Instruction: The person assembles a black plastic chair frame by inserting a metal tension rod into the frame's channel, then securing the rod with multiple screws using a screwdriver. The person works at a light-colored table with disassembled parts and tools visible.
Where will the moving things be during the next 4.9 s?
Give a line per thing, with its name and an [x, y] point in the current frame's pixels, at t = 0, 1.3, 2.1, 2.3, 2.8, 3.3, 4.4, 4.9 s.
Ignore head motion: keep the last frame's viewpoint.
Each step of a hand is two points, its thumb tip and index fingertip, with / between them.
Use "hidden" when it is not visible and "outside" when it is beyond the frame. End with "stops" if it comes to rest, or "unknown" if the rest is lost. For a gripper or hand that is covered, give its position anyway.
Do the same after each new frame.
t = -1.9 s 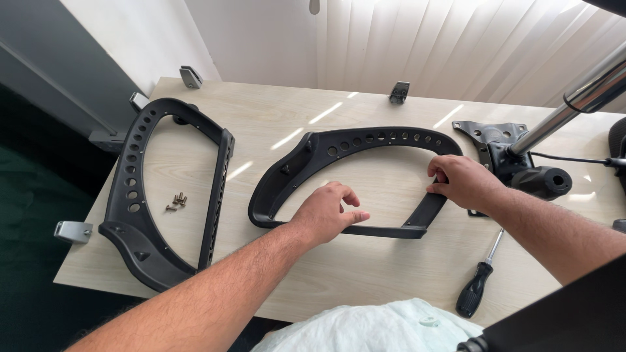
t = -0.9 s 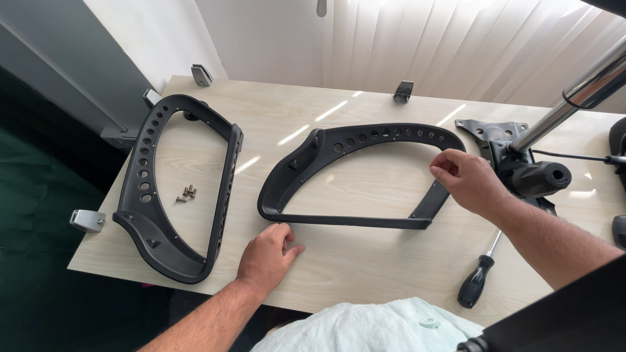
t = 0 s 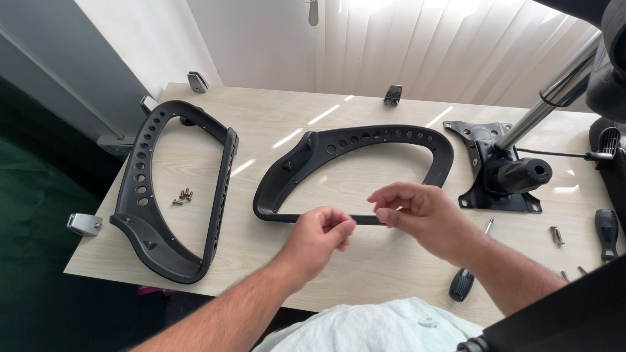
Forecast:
black plastic armrest frame: [350, 141] [352, 141] [342, 152] stops
tiny metal screw: [350, 221] [472, 160] hidden hidden hidden hidden hidden hidden
left hand: [352, 222]/[351, 229] [361, 227]/[366, 223] [334, 241]/[344, 232] stops
right hand: [379, 213]/[371, 202] [472, 160]/[473, 161] [429, 178]/[429, 177] [430, 178]/[430, 178] [430, 178]/[442, 162] [433, 174]/[440, 157] [430, 182]/[430, 177] [427, 178]/[432, 179]

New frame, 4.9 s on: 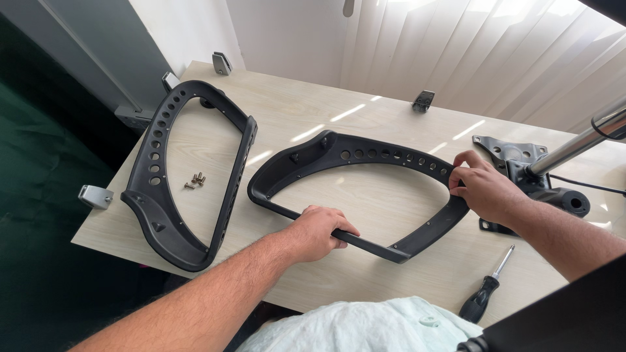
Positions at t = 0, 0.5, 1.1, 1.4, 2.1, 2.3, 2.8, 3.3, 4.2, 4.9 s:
wheeled chair base with chrome gas lift: [609, 124] [609, 124] [609, 124] [609, 124] [609, 124] [609, 124] [609, 124] [609, 124] outside outside
left hand: [346, 247]/[355, 238] [346, 247]/[354, 239] [346, 248]/[354, 238] [345, 247]/[354, 238] [439, 185]/[443, 194] [449, 180]/[452, 192] [451, 186]/[445, 194] [452, 190]/[447, 192] [451, 189]/[451, 193] [447, 188]/[446, 191]
right hand: [450, 193]/[455, 194] [451, 195]/[454, 194] [452, 197]/[455, 193] [451, 200]/[461, 178] [471, 184]/[463, 182] [471, 186]/[462, 182] [470, 185]/[463, 182] [469, 187]/[465, 182] outside outside

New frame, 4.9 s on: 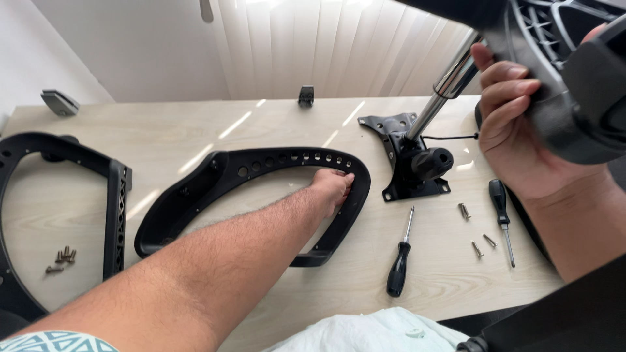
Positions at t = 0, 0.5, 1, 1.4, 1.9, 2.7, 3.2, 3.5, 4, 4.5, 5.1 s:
black plastic armrest frame: [262, 164] [263, 164] [263, 163] [262, 160] [265, 167] [263, 172] [258, 183] [259, 180] [258, 182] [255, 186] [254, 187]
black-handled screwdriver: [403, 253] [403, 253] [403, 253] [400, 245] [406, 232] [284, 229] [260, 260] [250, 259] [229, 264] [210, 296] [210, 298]
left hand: [353, 176]/[353, 178] [352, 174]/[354, 178] [351, 175]/[350, 179] [344, 186]/[346, 183] [189, 191]/[181, 184] [191, 203]/[201, 218] [201, 234]/[217, 243] [214, 227]/[228, 243] [199, 207]/[234, 234] [200, 216]/[229, 249] [200, 216]/[228, 249]
right hand: [600, 43]/[496, 62] [598, 54]/[486, 57] [484, 126]/[444, 131] [393, 250]/[410, 260] [397, 240]/[408, 238] [288, 240]/[291, 241] [265, 268]/[267, 248] [259, 272]/[266, 252] [240, 273]/[247, 253] [216, 301]/[219, 279] [216, 304]/[216, 282]

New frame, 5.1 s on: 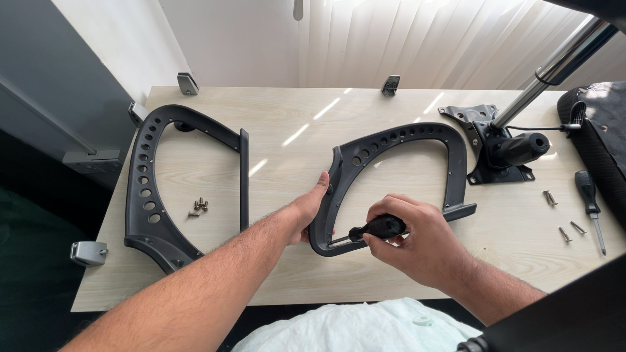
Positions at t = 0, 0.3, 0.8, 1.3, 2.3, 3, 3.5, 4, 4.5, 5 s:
black plastic armrest frame: [368, 152] [368, 151] [369, 149] [370, 147] [371, 147] [375, 148] [375, 148] [376, 141] [374, 147] [375, 148]
black-handled screwdriver: [366, 231] [367, 229] [369, 229] [370, 226] [361, 218] [353, 208] [360, 217] [359, 220] [346, 212] [354, 223]
left hand: [321, 174]/[335, 209] [322, 173]/[338, 209] [324, 167]/[342, 205] [324, 170]/[345, 207] [324, 174]/[342, 202] [335, 170]/[360, 196] [333, 171]/[352, 200] [339, 174]/[359, 200] [333, 169]/[355, 201] [332, 173]/[353, 201]
right hand: [368, 238]/[367, 220] [369, 235]/[368, 217] [373, 237]/[371, 218] [374, 235]/[371, 214] [359, 206]/[352, 193] [351, 203]/[333, 189] [340, 201]/[345, 207] [330, 205]/[333, 188] [345, 203]/[336, 204] [339, 218]/[334, 217]

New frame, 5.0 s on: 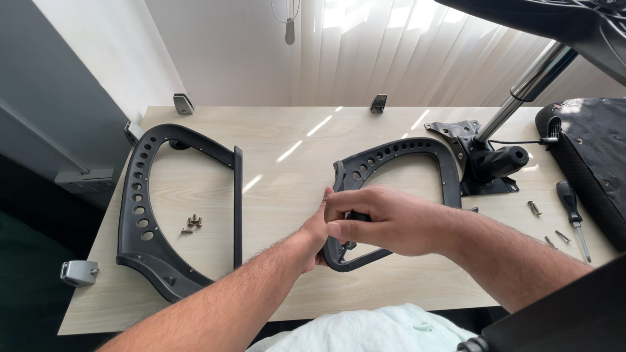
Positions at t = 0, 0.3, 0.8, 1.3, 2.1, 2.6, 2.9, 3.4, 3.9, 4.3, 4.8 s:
black-handled screwdriver: [350, 238] [346, 237] [340, 232] [340, 230] [342, 227] [348, 229] [341, 231] [341, 226] [339, 220] [339, 219] [334, 219]
left hand: [327, 190]/[348, 217] [324, 191]/[344, 214] [332, 186]/[368, 227] [339, 203]/[357, 222] [323, 191]/[349, 218] [321, 189]/[345, 223] [316, 189]/[340, 213] [324, 189]/[345, 217] [323, 193]/[339, 220] [317, 193]/[336, 220] [314, 206]/[314, 239]
right hand: [336, 233]/[331, 232] [332, 228]/[317, 227] [329, 213]/[320, 234] [329, 224]/[317, 212] [334, 244]/[329, 226] [331, 241]/[335, 239] [339, 225]/[326, 223] [325, 211]/[327, 208] [328, 218]/[321, 208] [336, 217]/[322, 204] [330, 222]/[314, 204]

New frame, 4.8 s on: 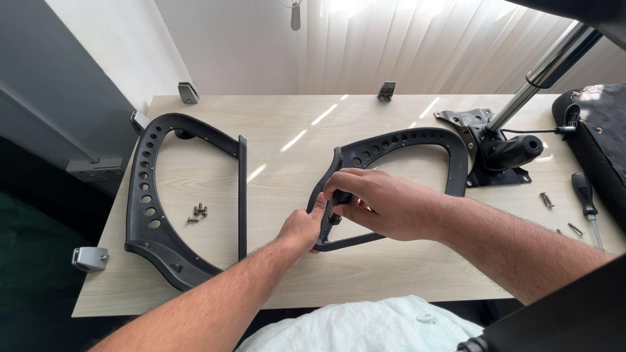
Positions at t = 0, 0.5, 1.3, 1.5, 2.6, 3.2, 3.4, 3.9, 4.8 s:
black-handled screwdriver: [338, 208] [336, 209] [333, 210] [333, 211] [317, 242] [318, 223] [330, 214] [329, 214] [327, 218]
left hand: [319, 195]/[319, 228] [323, 198]/[319, 236] [321, 201]/[320, 234] [321, 199]/[321, 232] [320, 200]/[335, 227] [320, 206]/[336, 220] [328, 215]/[334, 224] [327, 213]/[332, 225] [342, 211]/[352, 228]
right hand: [334, 212]/[319, 193] [330, 217]/[319, 201] [329, 217]/[318, 201] [328, 216]/[319, 202] [296, 259]/[312, 250] [306, 241]/[300, 224] [316, 224]/[318, 208] [328, 225]/[320, 213] [322, 234]/[319, 232]

